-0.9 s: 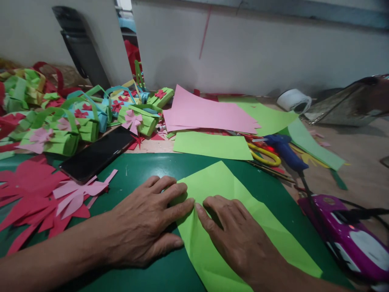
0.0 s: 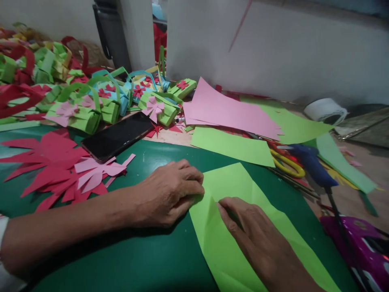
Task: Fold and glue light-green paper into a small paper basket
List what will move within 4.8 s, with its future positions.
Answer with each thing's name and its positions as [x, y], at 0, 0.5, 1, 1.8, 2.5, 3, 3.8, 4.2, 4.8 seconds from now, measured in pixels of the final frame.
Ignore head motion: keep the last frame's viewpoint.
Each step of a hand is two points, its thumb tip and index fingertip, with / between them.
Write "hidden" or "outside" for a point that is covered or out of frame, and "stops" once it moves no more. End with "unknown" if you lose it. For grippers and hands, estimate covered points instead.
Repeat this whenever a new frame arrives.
left hand: [195, 197]/[200, 202] [197, 206]/[204, 207] [199, 203]/[209, 204] [200, 205]/[207, 209] [198, 203]/[214, 205] [199, 200]/[212, 204] [192, 202]/[214, 204] [194, 203]/[211, 203] [191, 202]/[207, 214]
right hand: [233, 230]/[214, 207] [230, 226]/[212, 207] [230, 224]/[213, 206] [228, 220]/[211, 204] [225, 214]/[211, 205] [223, 215]/[211, 206] [222, 207]/[213, 204] [230, 217]/[217, 204] [230, 227]/[215, 213]

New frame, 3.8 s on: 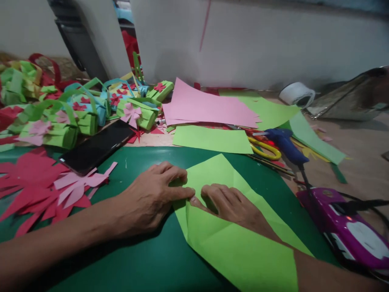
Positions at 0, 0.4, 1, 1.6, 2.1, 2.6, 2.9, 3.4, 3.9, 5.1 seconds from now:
creased light-green paper sheet: [231, 219] [230, 220] [229, 217] [231, 216] [229, 218] [231, 223] [233, 219] [222, 213] [200, 234] [196, 221]
left hand: [175, 198]/[196, 197] [178, 199]/[195, 196] [174, 198]/[190, 207] [175, 194]/[190, 200] [177, 196]/[190, 192] [177, 194]/[192, 199] [178, 182]/[190, 192] [172, 172]/[183, 188] unknown
right hand: [204, 198]/[196, 196] [212, 206]/[200, 196] [214, 215]/[200, 205] [203, 205]/[197, 202] [205, 200]/[194, 196] [214, 226]/[207, 229] [267, 241]/[253, 214] [272, 206]/[261, 171] [260, 288]/[228, 256] [245, 219]/[227, 193]

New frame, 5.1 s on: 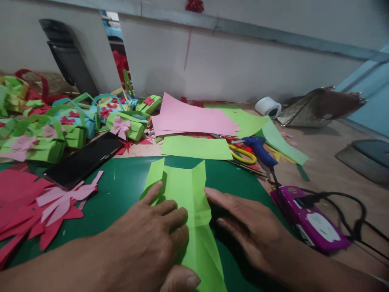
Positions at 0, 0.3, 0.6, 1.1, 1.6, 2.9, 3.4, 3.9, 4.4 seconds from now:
creased light-green paper sheet: [179, 223] [171, 221] [171, 219] [167, 217] [168, 221] [166, 213] [164, 215] [160, 219] [160, 220]
left hand: [200, 280]/[191, 250] [194, 278]/[185, 245] [187, 269]/[178, 244] [181, 243]/[174, 250] [177, 241]/[170, 241] unknown
right hand: [222, 217]/[205, 195] [216, 235]/[194, 207] [196, 236]/[186, 210] [187, 206]/[185, 183] [188, 215]/[180, 198] [188, 213]/[177, 196] [189, 214]/[177, 197] [193, 212]/[179, 198] [193, 208]/[180, 199]

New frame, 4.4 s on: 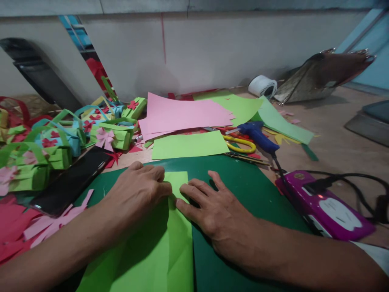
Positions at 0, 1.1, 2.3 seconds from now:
creased light-green paper sheet: [155, 234] [154, 231] [181, 262]
right hand: [190, 214]/[176, 205] [204, 223]/[187, 216] [186, 202]/[194, 212]

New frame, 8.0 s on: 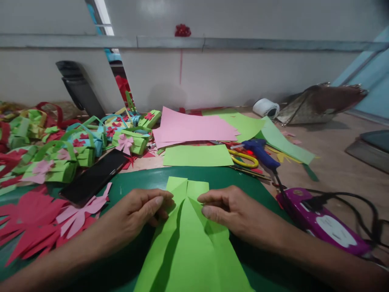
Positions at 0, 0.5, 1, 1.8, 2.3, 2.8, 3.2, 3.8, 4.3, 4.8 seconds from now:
creased light-green paper sheet: [190, 237] [182, 236] [190, 241] [190, 239] [190, 238] [194, 249] stops
left hand: [168, 198]/[176, 206] [165, 222]/[174, 232] [169, 223]/[181, 222] [173, 222]/[183, 220] [172, 214]/[185, 216] [168, 207]/[185, 211] [166, 205]/[185, 211] [167, 206]/[184, 210] [168, 206]/[182, 207] [177, 195]/[180, 201]
right hand: [202, 209]/[196, 210] [204, 211]/[186, 210] [203, 231]/[193, 229] [201, 232]/[191, 227] [205, 214]/[192, 215] [197, 205]/[198, 207] [192, 203]/[195, 204] [190, 200]/[195, 200] stops

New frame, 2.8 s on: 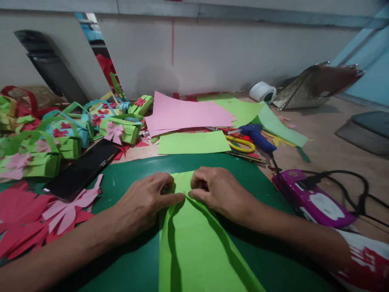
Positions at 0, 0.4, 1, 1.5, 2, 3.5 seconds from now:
creased light-green paper sheet: [194, 234] [195, 234] [196, 233] [193, 234] [194, 235] [202, 238]
left hand: [166, 196]/[183, 198] [163, 194]/[184, 198] [165, 195]/[183, 198] [166, 195]/[181, 195] [174, 183]/[178, 189] [182, 187]/[180, 184]
right hand: [195, 192]/[197, 193] [191, 190]/[194, 191] [189, 187]/[193, 187] [188, 188]/[194, 187] [189, 188]/[194, 186] [198, 197]/[195, 196]

